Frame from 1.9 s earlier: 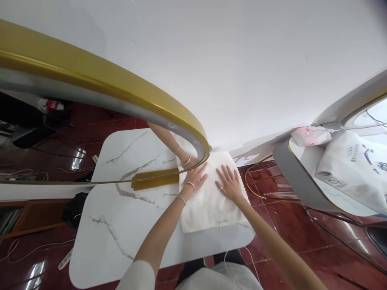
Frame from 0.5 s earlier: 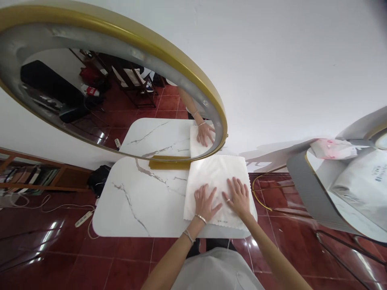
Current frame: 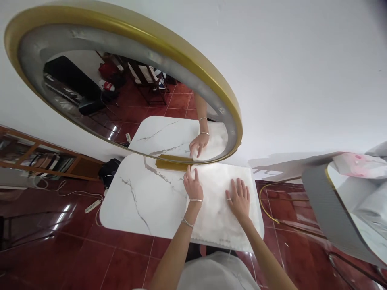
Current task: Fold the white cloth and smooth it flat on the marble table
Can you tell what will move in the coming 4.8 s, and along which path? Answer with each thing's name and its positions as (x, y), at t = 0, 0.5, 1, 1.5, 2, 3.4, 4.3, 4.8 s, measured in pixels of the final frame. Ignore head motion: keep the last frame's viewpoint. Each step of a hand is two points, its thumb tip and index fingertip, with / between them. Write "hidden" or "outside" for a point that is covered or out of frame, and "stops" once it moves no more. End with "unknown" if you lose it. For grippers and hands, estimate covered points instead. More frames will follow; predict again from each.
white cloth with scalloped edges: (220, 203) (208, 203) (169, 197) (148, 187) (132, 198) (147, 206) (213, 215) (210, 219)
left hand: (197, 179)/(200, 168) (194, 181)/(193, 170) (160, 178)/(160, 168) (145, 170)/(147, 162) (122, 185)/(121, 177) (144, 211)/(143, 196) (195, 181)/(196, 173) (184, 183)/(187, 179)
right hand: (228, 191)/(233, 179) (211, 184)/(213, 171) (171, 182)/(174, 169) (149, 170)/(153, 160) (130, 183)/(133, 175) (144, 203)/(143, 193) (232, 197)/(232, 187) (236, 191)/(232, 186)

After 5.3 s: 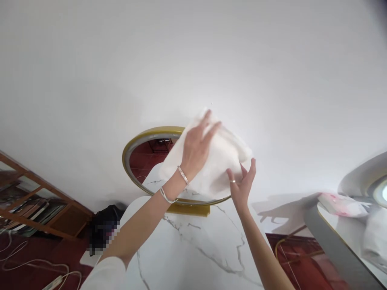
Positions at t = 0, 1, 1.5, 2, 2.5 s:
white cloth with scalloped edges: (210, 160) (180, 152) (156, 167) (173, 203) (162, 161)
left hand: (211, 139)/(219, 130) (166, 135)/(171, 128) (126, 173)/(134, 176) (158, 201)/(160, 199) (163, 175)/(152, 165)
right hand: (231, 171)/(252, 159) (195, 144)/(195, 132) (133, 164)/(123, 162) unknown

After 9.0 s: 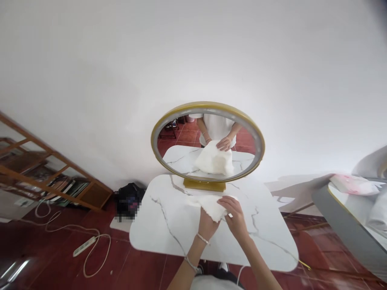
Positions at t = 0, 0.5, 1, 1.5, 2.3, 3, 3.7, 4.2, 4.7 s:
white cloth with scalloped edges: (213, 205) (217, 224) (250, 243) (252, 235) (247, 219) (248, 210) (247, 208) (254, 206) (255, 231)
left hand: (218, 216)/(215, 205) (195, 217)/(195, 216) (200, 211)/(197, 215) (221, 199)/(220, 195) (234, 189)/(228, 183) (244, 188)/(240, 179) (238, 192)/(234, 182) (251, 210)/(245, 197) (247, 237)/(242, 220)
right hand: (229, 213)/(218, 205) (236, 221)/(226, 208) (316, 249)/(307, 237) (276, 207)/(272, 203) (240, 201)/(238, 190) (249, 188)/(250, 181) (254, 204)/(254, 192) (265, 213)/(263, 202) (266, 240)/(268, 223)

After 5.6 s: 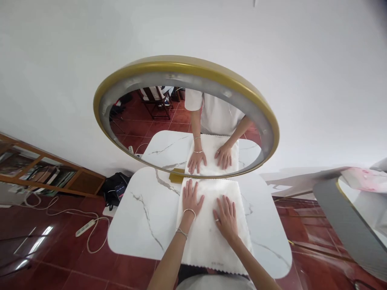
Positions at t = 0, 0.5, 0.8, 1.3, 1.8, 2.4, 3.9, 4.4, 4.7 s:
white cloth with scalloped edges: (212, 224) (174, 220) (197, 223) (186, 219) (157, 212) (148, 207) (144, 226) (152, 222) (192, 225)
left hand: (201, 196)/(197, 183) (170, 192)/(166, 180) (192, 197)/(190, 183) (182, 196)/(180, 183) (155, 190)/(153, 179) (140, 190)/(137, 181) (128, 218)/(132, 207) (138, 216)/(140, 204) (176, 220)/(178, 208)
right hand: (215, 213)/(217, 201) (153, 252)/(151, 230) (179, 248)/(176, 228) (191, 194)/(197, 183) (161, 190)/(163, 179) (147, 187)/(148, 185) (143, 229)/(141, 216) (161, 231)/(157, 219) (203, 239)/(199, 227)

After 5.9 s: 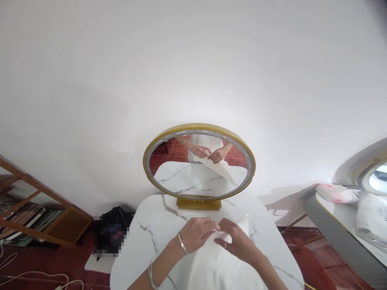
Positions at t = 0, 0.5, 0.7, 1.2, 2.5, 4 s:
white cloth with scalloped edges: (221, 259) (210, 243) (204, 227) (223, 205) (219, 161) (212, 158)
left hand: (212, 230)/(220, 233) (201, 208)/(208, 215) (192, 195)/(198, 200) (191, 156)/(190, 160) (228, 130)/(225, 133) (224, 133)/(228, 132)
right hand: (219, 237)/(216, 232) (235, 244)/(233, 248) (244, 245)/(240, 242) (283, 205)/(281, 199) (245, 151)/(245, 144) (240, 145)/(239, 137)

